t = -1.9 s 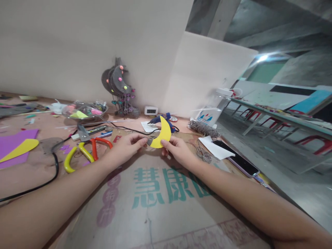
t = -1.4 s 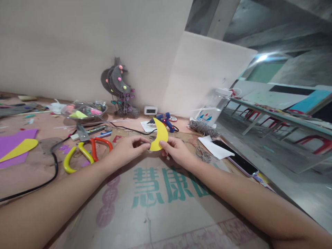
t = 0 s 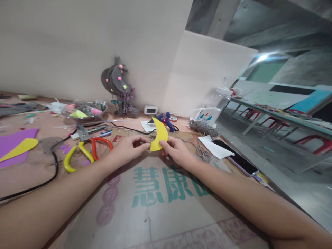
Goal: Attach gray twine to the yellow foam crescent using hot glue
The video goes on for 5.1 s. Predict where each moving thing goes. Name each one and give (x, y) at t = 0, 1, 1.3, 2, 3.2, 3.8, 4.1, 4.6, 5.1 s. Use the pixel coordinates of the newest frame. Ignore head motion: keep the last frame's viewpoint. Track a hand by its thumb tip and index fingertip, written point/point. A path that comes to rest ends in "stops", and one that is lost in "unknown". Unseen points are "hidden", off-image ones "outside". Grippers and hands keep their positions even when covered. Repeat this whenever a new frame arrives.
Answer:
yellow foam crescent: (161, 135) (163, 133) (164, 132) (163, 133) (163, 132) (164, 133) (163, 137) (163, 135) (167, 144)
left hand: (151, 145)/(149, 146) (149, 143)/(147, 147) (147, 141)/(146, 145) (147, 142)/(145, 147) (146, 139)/(144, 145) (145, 141)/(144, 144) (145, 142)/(145, 145) (146, 140)/(145, 144) (149, 146)/(149, 150)
right hand: (159, 142)/(161, 148) (161, 139)/(162, 146) (163, 138)/(162, 144) (163, 137)/(163, 145) (161, 140)/(161, 145) (161, 139)/(162, 144) (163, 138)/(162, 141) (167, 138)/(162, 133) (160, 146)/(158, 144)

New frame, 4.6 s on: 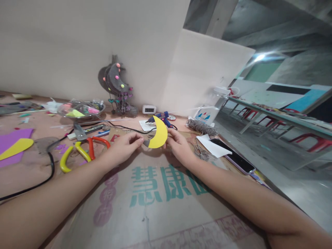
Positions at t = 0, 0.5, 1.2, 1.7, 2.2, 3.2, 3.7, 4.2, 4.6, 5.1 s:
yellow foam crescent: (161, 134) (165, 143) (165, 142) (158, 138) (151, 157) stops
left hand: (145, 140)/(144, 144) (147, 145)/(147, 149) (147, 145)/(146, 148) (145, 139)/(144, 139) (145, 138)/(142, 141) (145, 139)/(143, 145) (145, 139)/(144, 136) (143, 138)/(142, 137) (143, 139)/(143, 136) (143, 139)/(142, 139)
right hand: (165, 137)/(160, 133) (158, 145)/(157, 143) (158, 143)/(154, 140) (158, 144)/(160, 143) (161, 148)/(157, 147) (156, 144)/(158, 149) stops

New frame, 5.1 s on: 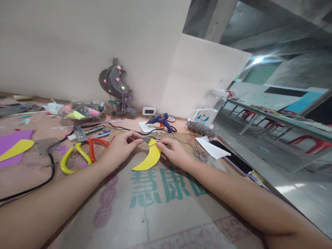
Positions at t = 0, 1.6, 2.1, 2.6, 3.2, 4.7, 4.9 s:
gray twine strand: (200, 152) hidden (208, 133) (187, 159) (177, 173) (178, 179) (178, 179)

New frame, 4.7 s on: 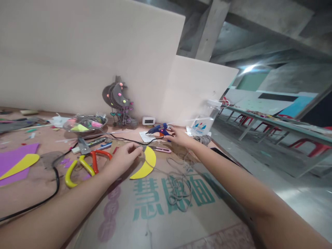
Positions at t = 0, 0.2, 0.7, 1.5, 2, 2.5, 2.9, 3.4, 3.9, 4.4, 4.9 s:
blue hot glue gun: (161, 129) (160, 130) (171, 126) (167, 156) (167, 157) (167, 157) (167, 157) (167, 157) stops
right hand: (166, 136)/(166, 128) (161, 136)/(162, 132) (166, 134)/(165, 135) (163, 162)/(165, 159) (162, 163)/(165, 162) (162, 163)/(162, 159) (162, 163)/(161, 157) (162, 162)/(164, 160) (163, 162)/(166, 160) stops

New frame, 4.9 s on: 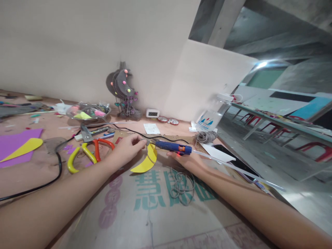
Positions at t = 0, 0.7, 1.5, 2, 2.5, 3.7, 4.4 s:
blue hot glue gun: (173, 147) (174, 148) (181, 125) (166, 121) stops
right hand: (168, 153)/(171, 153) (168, 153)/(172, 154) (176, 130)/(172, 135) (164, 125)/(168, 126) unknown

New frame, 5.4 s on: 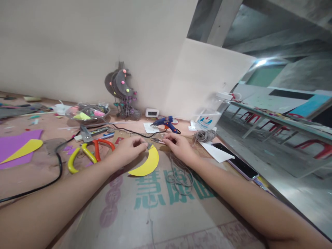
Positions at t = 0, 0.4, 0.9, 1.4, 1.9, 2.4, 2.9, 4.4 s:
yellow foam crescent: (150, 163) (151, 167) (152, 171) (152, 166) (151, 168) (152, 170) (154, 158) (152, 163)
right hand: (164, 140)/(163, 143) (163, 140)/(162, 142) (163, 140)/(162, 142) (164, 140)/(158, 134) (157, 148)/(157, 148) (158, 147)/(157, 147) (162, 141)/(161, 146) (156, 148)/(158, 155)

